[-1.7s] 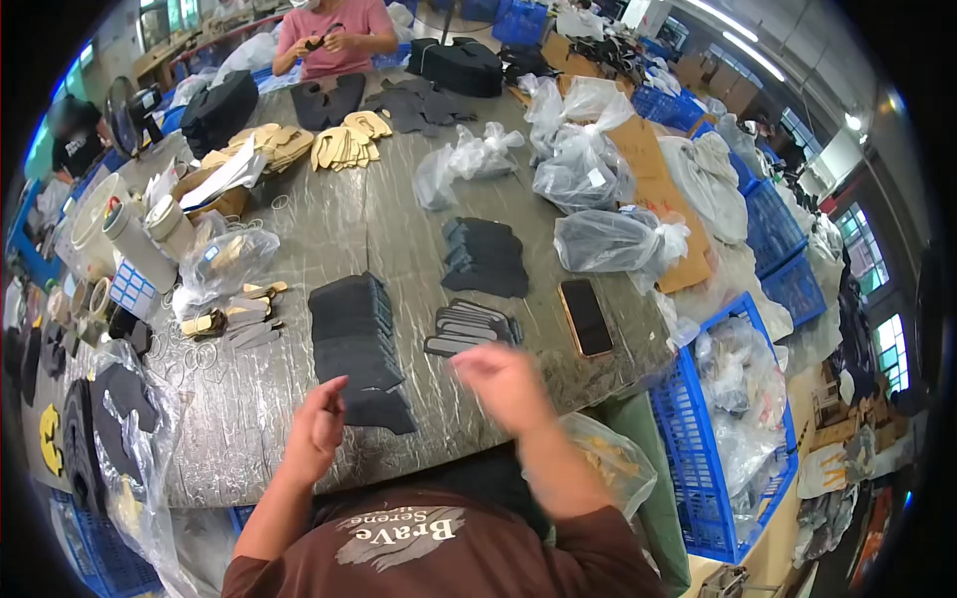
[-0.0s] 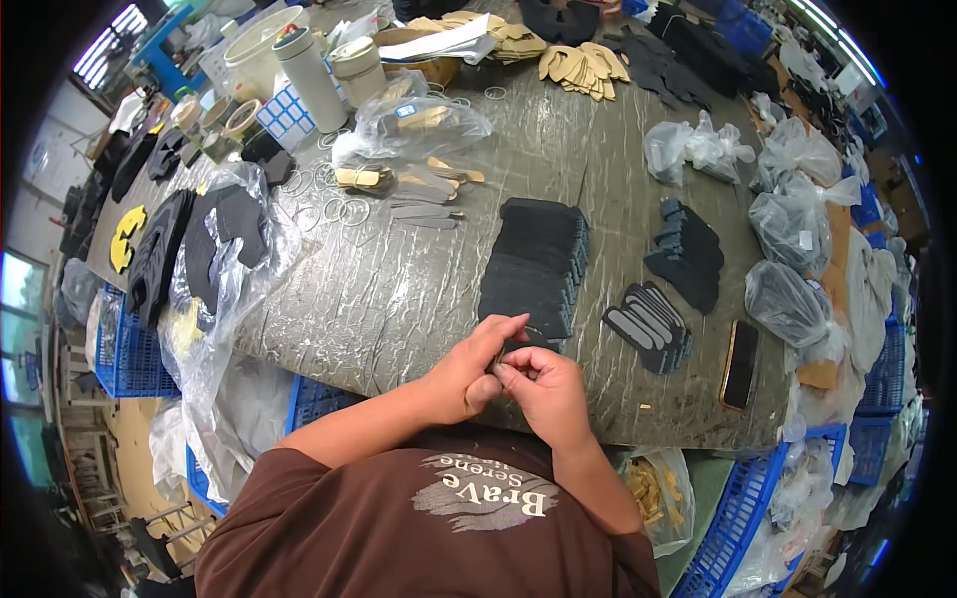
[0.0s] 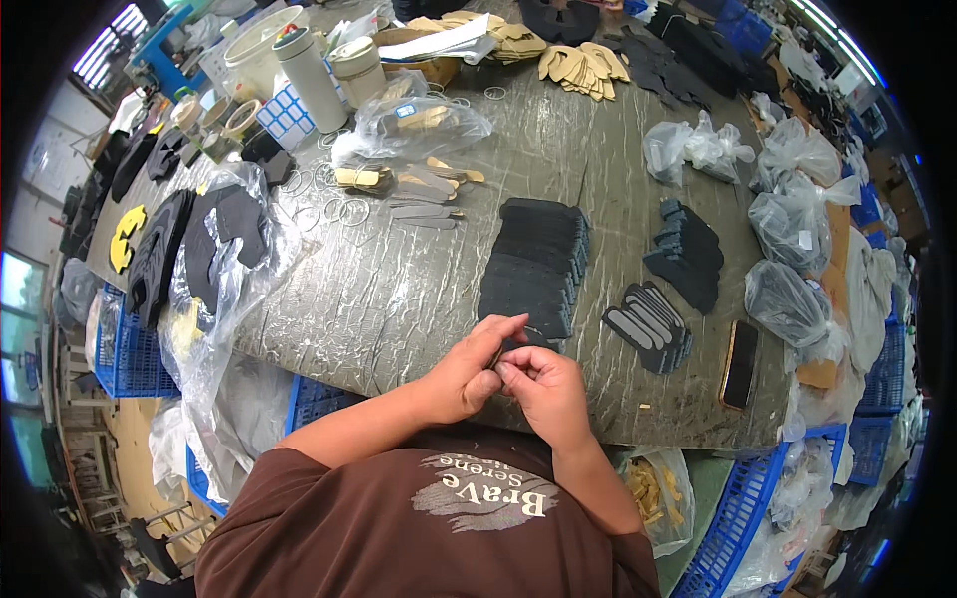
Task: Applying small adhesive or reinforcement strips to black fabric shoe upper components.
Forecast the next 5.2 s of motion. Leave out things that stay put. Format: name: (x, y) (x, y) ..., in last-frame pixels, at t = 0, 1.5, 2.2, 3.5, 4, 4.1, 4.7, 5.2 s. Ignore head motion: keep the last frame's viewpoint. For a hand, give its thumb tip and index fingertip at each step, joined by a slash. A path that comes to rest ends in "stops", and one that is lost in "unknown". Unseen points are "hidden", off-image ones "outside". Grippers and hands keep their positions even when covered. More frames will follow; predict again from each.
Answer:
gray adhesive strip: hidden hidden (483, 387) (480, 325) (497, 368) (503, 371) (504, 373) (585, 360)
black fabric shoe piece: (521, 360) (521, 360) (521, 360) (521, 360) (505, 378) (506, 379) (508, 378) (587, 363)
left hand: (496, 395)/(528, 319) (499, 355)/(506, 350) (497, 359)/(498, 355) (449, 321)/(446, 325) (466, 353)/(464, 355) (472, 360)/(470, 361) (473, 363)/(471, 359) (484, 348)/(490, 347)
right hand: (498, 368)/(496, 367) (523, 364)/(520, 360) (508, 372)/(511, 362) (599, 366)/(606, 362) (527, 418)/(527, 402) (527, 419)/(527, 403) (526, 415)/(526, 407) (598, 384)/(605, 372)

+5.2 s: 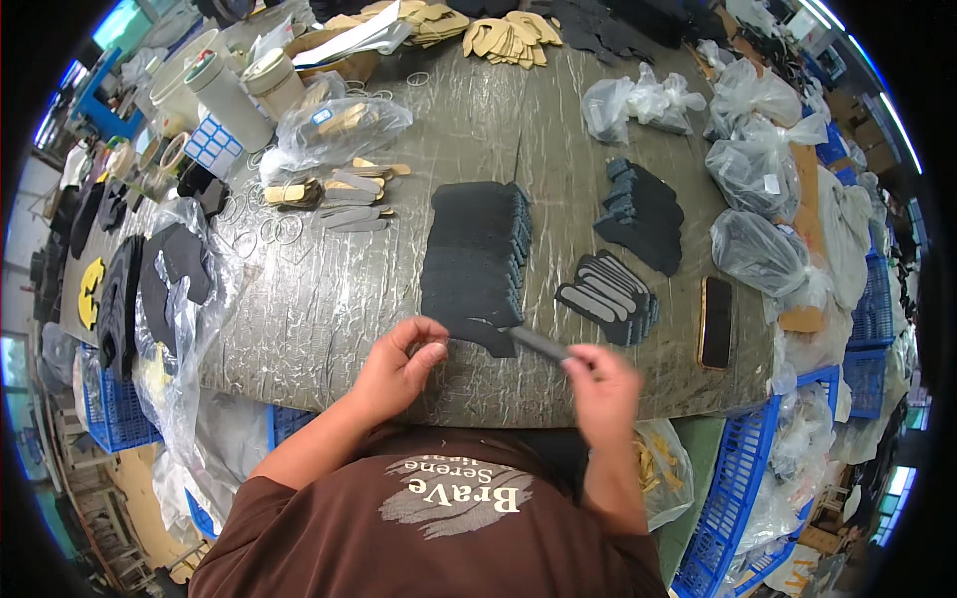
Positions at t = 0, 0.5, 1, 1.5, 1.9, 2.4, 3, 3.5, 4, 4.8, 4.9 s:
gray adhesive strip: (541, 344) (581, 308) stops
gray adhesive strip: hidden hidden (451, 377) (451, 377) (436, 352) (425, 341) (444, 349) (468, 346) (562, 318) stops
black fabric shoe piece: (544, 347) (587, 316) (587, 316) (587, 316) (587, 316) (587, 316) (587, 316) (587, 316) hidden hidden hidden
black fabric shoe piece: (476, 335) (476, 335) (476, 335) (476, 335) (476, 335) (452, 360) (454, 361) (476, 355) (577, 328) stops
black fabric shoe piece: hidden hidden hidden hidden hidden hidden hidden (473, 309) (463, 325) (455, 345) (454, 347)
black fabric shoe piece: hidden hidden hidden hidden hidden hidden hidden hidden (461, 295) (449, 315) (449, 315)
bundle of tan-backed strips: hidden hidden hidden hidden hidden hidden hidden hidden (399, 370) (376, 382) (374, 383)
wad of yellow backing paper: hidden hidden (492, 410) (491, 405) (523, 367) hidden hidden hidden hidden hidden hidden
left hand: (435, 346)/(442, 343) (479, 437)/(473, 308) (458, 350)/(471, 338) (435, 390)/(452, 384) (430, 367)/(433, 361) (400, 340)/(397, 337) (419, 351)/(415, 351) (427, 345)/(428, 345) (349, 322)/(435, 300) (456, 425)/(459, 323) (449, 398)/(454, 331)
right hand: (563, 365)/(568, 351) (465, 383)/(465, 376) (479, 372)/(476, 373) (476, 378)/(475, 378) (515, 338)/(520, 337) (488, 392)/(483, 377) (488, 397)/(482, 384) (513, 367)/(517, 356) (485, 348)/(479, 313) (448, 388)/(444, 389) (453, 384)/(451, 388)

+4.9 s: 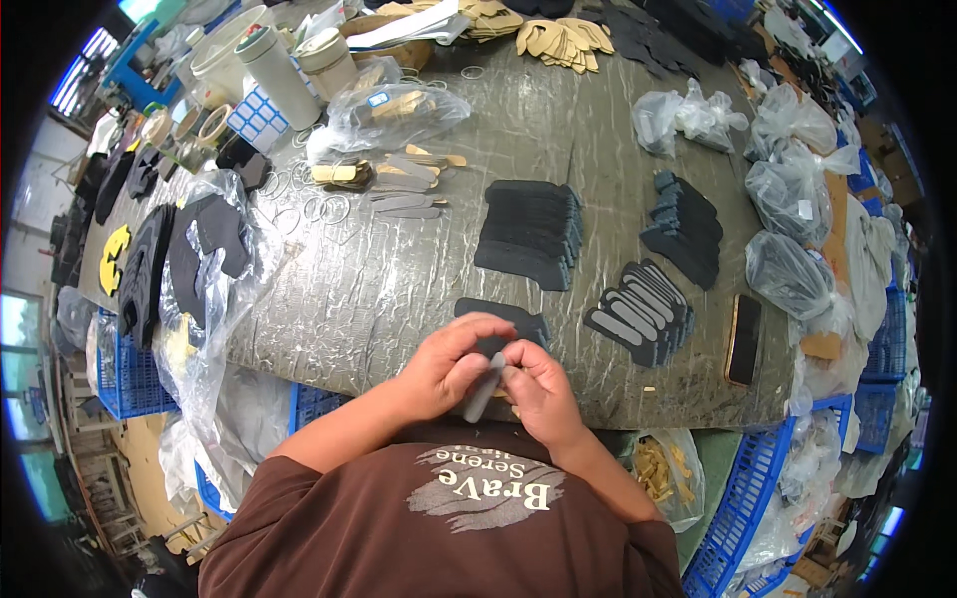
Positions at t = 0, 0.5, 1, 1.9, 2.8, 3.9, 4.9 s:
gray adhesive strip: (484, 389) (474, 329) (478, 349) (581, 327) (643, 302) stops
gray adhesive strip: hidden hidden hidden hidden hidden (491, 329) (632, 317)
black fabric shoe piece: (497, 342) (491, 355) (491, 355) (581, 335) (619, 333) (619, 333) hidden
black fabric shoe piece: hidden (506, 334) (506, 334) (506, 334) (506, 334) (493, 340) (621, 339)
wad of yellow backing paper: hidden (572, 382) (554, 374) hidden (517, 383) hidden hidden
left hand: (495, 391)/(504, 325) (439, 334)/(436, 336) (450, 350)/(447, 349) (471, 335)/(482, 323) (509, 404)/(515, 309) (456, 329)/(451, 333) (485, 369)/(516, 298)
right hand: (495, 378)/(493, 381) (579, 356)/(586, 353) (544, 378)/(539, 370) (597, 353)/(604, 342) (494, 379)/(496, 382) (523, 366)/(523, 356) (534, 369)/(533, 359)

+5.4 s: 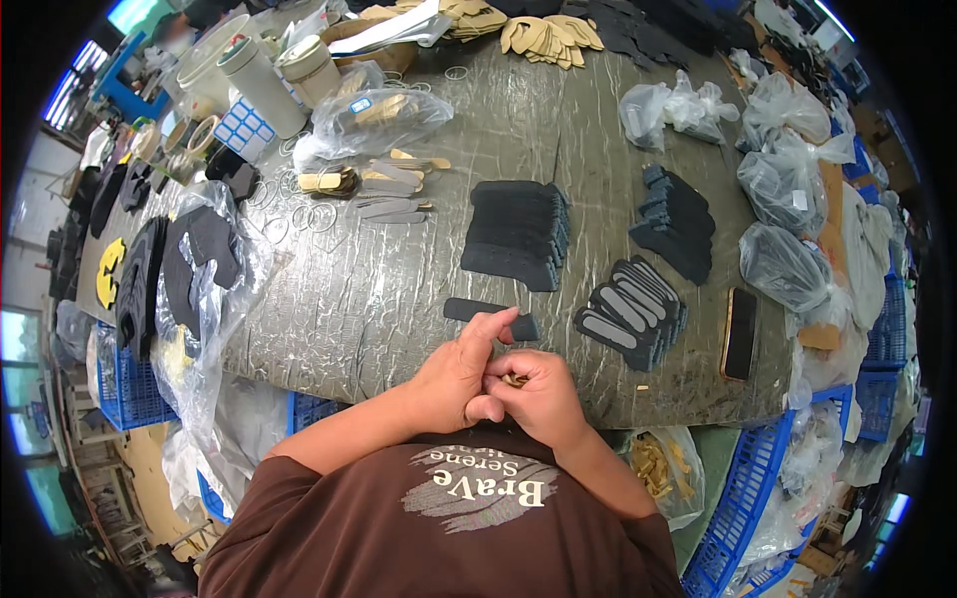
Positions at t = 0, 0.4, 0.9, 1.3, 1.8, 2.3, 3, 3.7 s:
gray adhesive strip: hidden (485, 381) (482, 311) (485, 314) (503, 322) (602, 317) stops
black fabric shoe piece: (487, 311) (487, 311) (487, 311) (492, 313) (509, 322) (605, 323) stops
black fabric shoe piece: hidden hidden hidden hidden hidden (512, 316) (472, 325) (472, 325)
stack of black fabric pieces: (513, 250) (513, 250) (513, 250) (513, 250) (513, 250) (506, 276) (497, 287) (497, 287)
wad of yellow backing paper: (513, 380) (523, 405) (547, 353) hidden hidden hidden (514, 381) (515, 384)
left hand: (500, 429)/(506, 304) (494, 360)/(503, 315) (447, 307)/(443, 309) (455, 310)/(448, 312) (466, 313)/(460, 310) (503, 316)/(517, 272) (509, 436)/(511, 313) (512, 436)/(511, 311)
right hand: (486, 381)/(483, 377) (504, 365)/(504, 367) (542, 343)/(547, 336) (519, 358)/(516, 344) (525, 348)/(529, 331) (620, 353)/(621, 340) (483, 384)/(476, 382) (486, 385)/(481, 382)

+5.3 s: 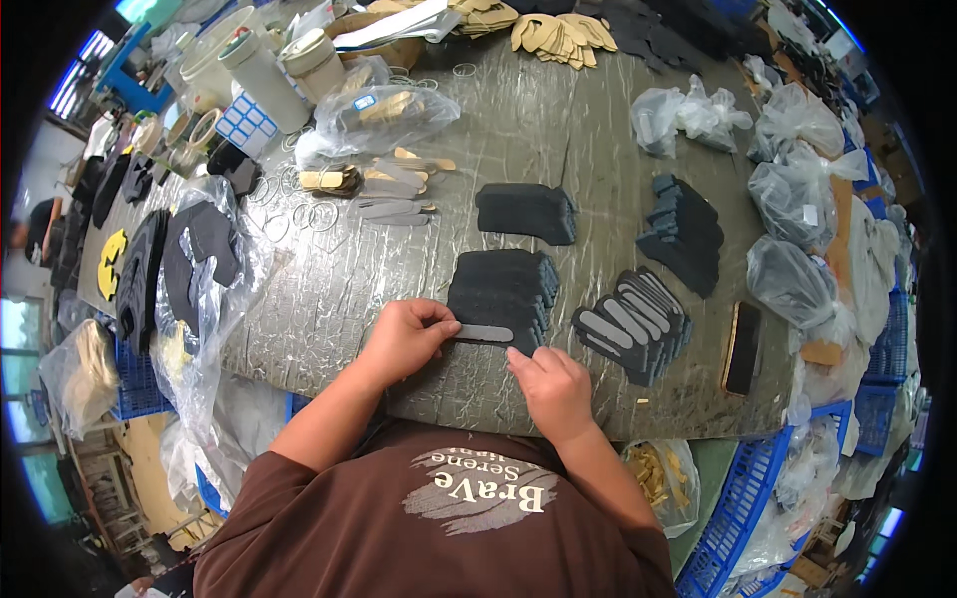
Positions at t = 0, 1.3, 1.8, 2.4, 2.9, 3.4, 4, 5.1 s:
gray adhesive strip: (481, 332) (602, 345) stops
gray adhesive strip: hidden hidden hidden (515, 309) (471, 357) (473, 356) (559, 361) (592, 352)
black fabric shoe piece: (492, 338) (600, 354) (600, 354) (600, 354) (600, 354) (600, 354) (600, 354) hidden
black fabric shoe piece: hidden (476, 334) (476, 334) (476, 334) (481, 362) (478, 361) (561, 360) (590, 363)
wad of yellow backing paper: hidden (543, 391) (514, 385) (602, 380) hidden hidden hidden (526, 400)
left hand: (455, 326)/(452, 327) (510, 411)/(521, 318) (499, 445)/(523, 333) (485, 293)/(482, 295) (443, 345)/(439, 347) (447, 347)/(442, 348) (469, 351)/(467, 337) (498, 390)/(507, 373)
right hand: (518, 371)/(513, 356) (521, 384)/(518, 376) (485, 389)/(481, 391) (620, 347)/(623, 355) (514, 396)/(506, 380) (509, 395)/(509, 385) (582, 376)/(585, 364) (509, 382)/(507, 383)

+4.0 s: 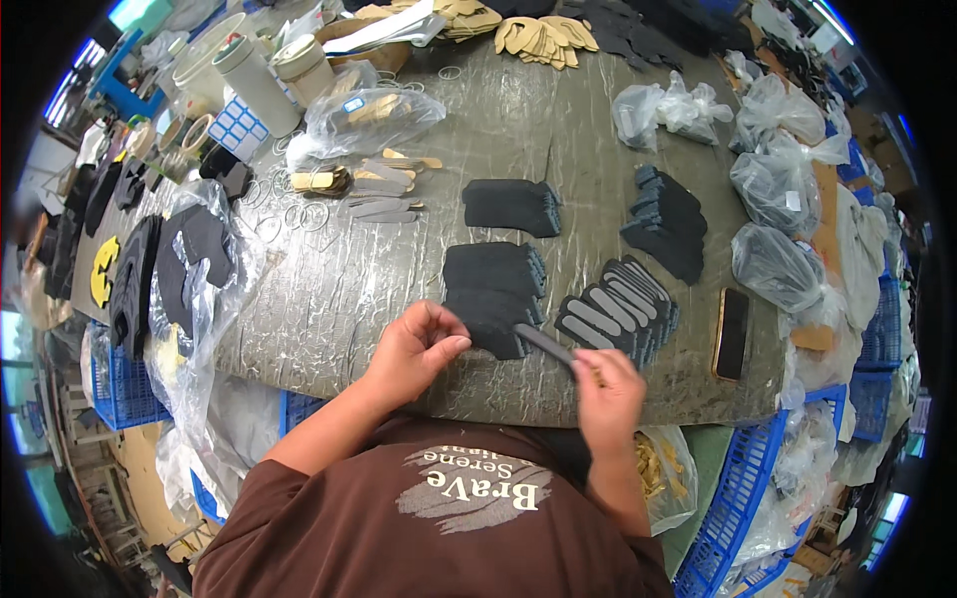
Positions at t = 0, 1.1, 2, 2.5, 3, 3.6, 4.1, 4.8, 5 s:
gray adhesive strip: (547, 344) (579, 331) stops
gray adhesive strip: hidden (489, 405) (465, 335) (480, 344) (574, 348) stops
black fabric shoe piece: (550, 348) (579, 351) (579, 351) (579, 351) hidden hidden hidden hidden hidden
black fabric shoe piece: (486, 338) (486, 338) (474, 337) (484, 347) (582, 353) stops
wad of yellow backing paper: hidden (517, 390) hidden hidden (519, 391) (505, 380) (508, 372) hidden hidden
left hand: (459, 344)/(457, 330) (489, 381)/(498, 363) (432, 332)/(428, 334) (441, 342)/(431, 342) (519, 428)/(523, 331) (479, 393)/(507, 321) (487, 396)/(510, 328) (429, 312)/(428, 317) (441, 325)/(438, 328)
right hand: (572, 365)/(574, 353) (500, 373)/(498, 374) (504, 374)/(500, 361) (512, 366)/(510, 345) (495, 386)/(497, 378) (478, 377)/(478, 379) (474, 378)/(473, 379) (535, 352)/(536, 343) (510, 369)/(504, 354)

